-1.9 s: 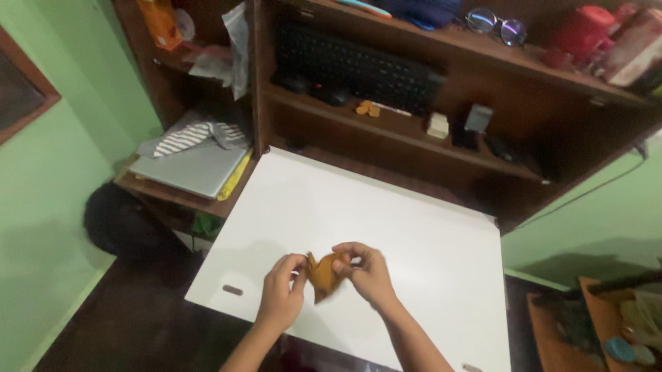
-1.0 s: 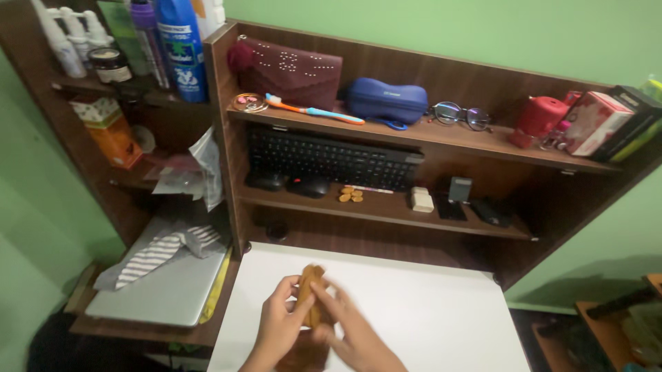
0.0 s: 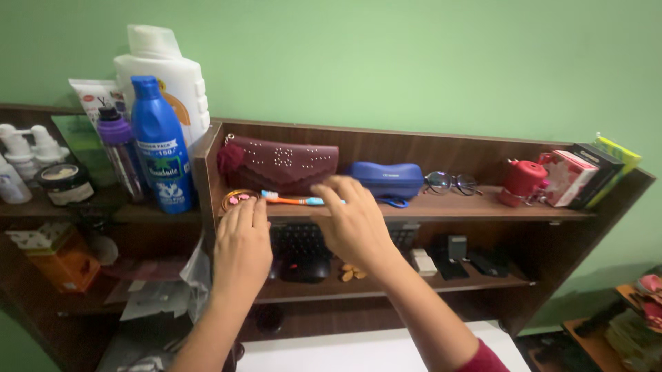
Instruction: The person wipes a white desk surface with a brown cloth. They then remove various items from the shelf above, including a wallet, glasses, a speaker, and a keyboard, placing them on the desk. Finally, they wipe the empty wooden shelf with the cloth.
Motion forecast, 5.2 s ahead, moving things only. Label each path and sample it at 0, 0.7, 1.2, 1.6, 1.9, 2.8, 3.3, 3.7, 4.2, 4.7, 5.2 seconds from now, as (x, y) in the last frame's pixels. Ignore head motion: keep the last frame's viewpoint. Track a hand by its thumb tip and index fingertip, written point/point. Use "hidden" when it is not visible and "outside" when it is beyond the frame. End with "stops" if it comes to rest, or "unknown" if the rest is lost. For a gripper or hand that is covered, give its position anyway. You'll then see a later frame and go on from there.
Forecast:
maroon wallet with pom-pom: (281, 167) (266, 163) (274, 146) (357, 195) (371, 248) outside (377, 350) stops
gold bangles with small trinkets: (239, 198) (240, 198) (239, 199) (229, 194) (248, 251) outside outside stops
orange and blue toothbrush: (297, 200) (297, 200) (297, 200) (297, 200) (297, 200) (297, 200) (297, 200) (297, 200) (297, 200) (302, 193) (317, 201)
blue glasses case: (386, 180) (386, 180) (386, 180) (386, 180) (386, 180) (386, 180) (386, 180) (386, 180) (386, 180) (378, 176) (392, 157)
left hand: (262, 224)/(258, 201) (246, 210)/(254, 201) (241, 214)/(250, 203) (243, 210)/(245, 192) (252, 236)/(258, 221) outside outside outside (314, 314)/(317, 296) (336, 196)/(334, 181) (349, 211)/(354, 199)
right hand: (314, 217)/(315, 188) (298, 173)/(293, 141) (309, 149)/(310, 131) (386, 208)/(392, 191) (406, 265)/(411, 250) outside/(389, 371) outside outside (370, 299)/(370, 289) (386, 196)/(387, 147) (398, 174)/(407, 132)

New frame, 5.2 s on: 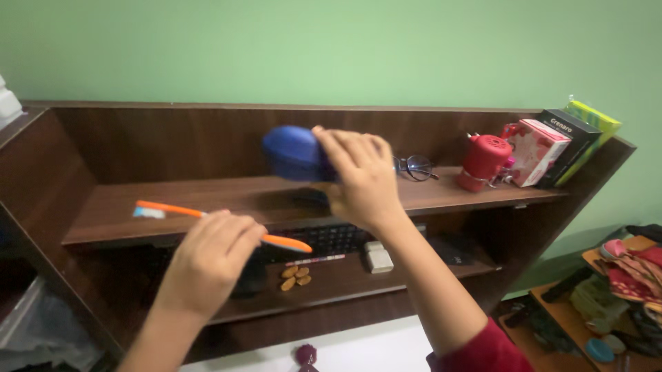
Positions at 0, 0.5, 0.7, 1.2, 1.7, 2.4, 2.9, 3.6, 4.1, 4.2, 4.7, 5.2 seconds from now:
orange and blue toothbrush: (222, 223) (356, 339) (376, 368) outside outside stops
blue glasses case: (316, 155) (410, 299) (418, 350) outside outside stops
small blue plastic hook tool: (316, 193) (316, 193) (316, 193) (316, 193) (316, 193) (314, 194) (329, 161) (301, 182) (306, 195) (309, 199) (295, 325) outside
round eyeglasses: (410, 167) (410, 167) (410, 167) (410, 167) (410, 167) (377, 161) (406, 148) (343, 161) (349, 176) (354, 180) (352, 299) outside
left hand: (252, 242)/(256, 226) (375, 357)/(379, 352) outside outside (347, 349)/(350, 342) (317, 200)/(315, 182) (339, 167)/(324, 158) (306, 184)/(307, 182) (298, 193)/(297, 192) (297, 197)/(291, 191) (308, 308)/(309, 312) outside
right hand: (319, 181)/(318, 129) (408, 326)/(424, 281) (411, 371)/(427, 334) outside (370, 338)/(376, 315) (385, 174)/(382, 147) (405, 163)/(418, 146) (340, 179)/(351, 176) (358, 189)/(362, 189) (361, 189)/(365, 188) (339, 313)/(341, 318) outside

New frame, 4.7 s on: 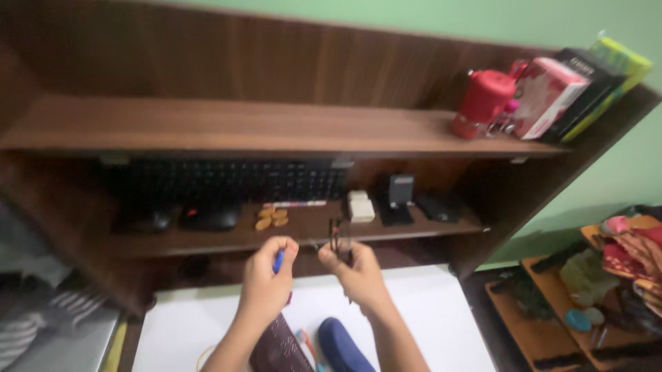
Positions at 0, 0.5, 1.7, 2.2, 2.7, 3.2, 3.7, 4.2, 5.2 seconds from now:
brown cloth: (253, 365) (253, 365) outside outside (346, 365) (409, 325) (408, 357) stops
small blue plastic hook tool: (278, 260) outside outside stops
round eyeglasses: (339, 244) (275, 371) (313, 355) (343, 363) stops
red plug-in device: (483, 102) (483, 102) (483, 102) (483, 102) (483, 102) (483, 102) (483, 102) (483, 102) (443, 84)
red toothpaste tube and small pink bottle: (515, 88) (515, 88) (515, 88) (515, 88) (515, 88) (515, 88) (515, 88) (515, 88) (490, 70)
left hand: (293, 247)/(294, 250) outside outside outside outside outside/(294, 365) (437, 277)/(436, 249) (492, 121)/(463, 55) (464, 94)/(439, 63)
right hand: (324, 255)/(325, 261) outside (321, 363)/(335, 331) outside outside/(337, 363) (403, 347)/(407, 325) (443, 286)/(452, 260) (534, 121)/(585, 88) (471, 95)/(511, 48)

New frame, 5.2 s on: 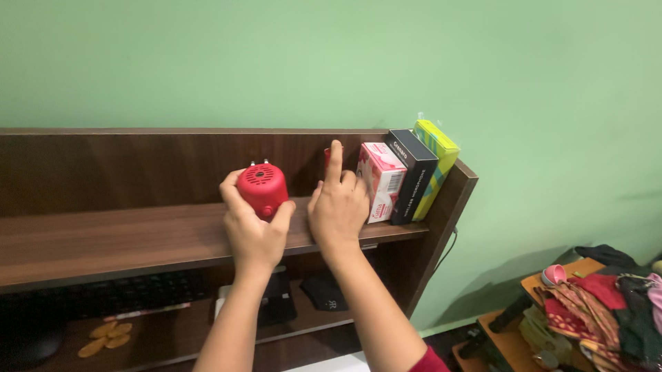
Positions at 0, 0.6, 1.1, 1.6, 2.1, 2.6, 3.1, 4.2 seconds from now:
red plug-in device: (263, 190) (261, 189) (260, 193) (249, 237) outside outside outside outside
red toothpaste tube and small pink bottle: (330, 161) (307, 173) (318, 170) (320, 226) outside outside outside outside
left hand: (289, 199)/(246, 171) (287, 199)/(248, 169) (286, 202)/(248, 172) (288, 250)/(237, 206) outside outside outside outside
right hand: (320, 187)/(339, 140) (311, 206)/(321, 152) (325, 203)/(329, 151) (319, 244)/(324, 197) outside outside outside outside

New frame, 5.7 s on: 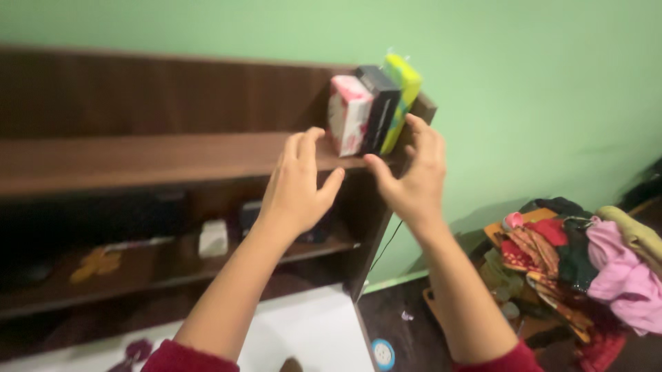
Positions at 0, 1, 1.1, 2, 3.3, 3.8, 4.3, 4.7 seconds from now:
pink and white soap box: (350, 114) (362, 117) (364, 121) (270, 308) outside outside outside outside
black box: (379, 106) (391, 98) (393, 99) (288, 270) outside outside outside outside
yellow-green packet: (401, 98) (419, 87) (420, 88) (313, 251) outside stops
left hand: (339, 170)/(318, 129) (372, 140)/(348, 93) (374, 145)/(350, 96) (314, 329)/(244, 271) outside outside outside outside
right hand: (370, 156)/(409, 114) (351, 134)/(424, 99) (354, 136)/(423, 101) (268, 343)/(332, 252) outside outside outside outside

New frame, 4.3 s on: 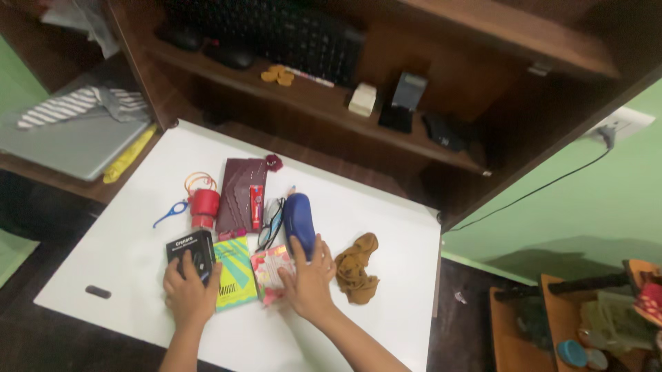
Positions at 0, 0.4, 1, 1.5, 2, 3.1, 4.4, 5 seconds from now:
black box: (192, 258) (181, 271) (181, 271) hidden hidden hidden hidden hidden
white charger: (362, 100) (362, 100) (362, 100) (362, 100) (349, 97) (318, 205) hidden hidden
dark phone stand: (403, 101) (403, 101) (403, 101) (403, 101) (390, 82) (338, 213) (338, 205) hidden
black fabric with white logo: (445, 131) (445, 131) (445, 131) (445, 131) (445, 131) (445, 131) (420, 134) (325, 204)
left hand: (219, 268)/(188, 255) (244, 240)/(211, 212) (327, 135)/(330, 100) (343, 112)/(348, 94) (356, 113)/(357, 81) (307, 220)/(317, 187) (415, 130)/(416, 107) (402, 129)/(407, 117)
right hand: (281, 271)/(294, 238) (303, 226)/(312, 193) (359, 127)/(367, 114) (382, 117)/(407, 103) (373, 85)/(393, 68) (330, 219)/(350, 217) (417, 136)/(437, 118) (335, 219)/(336, 184)

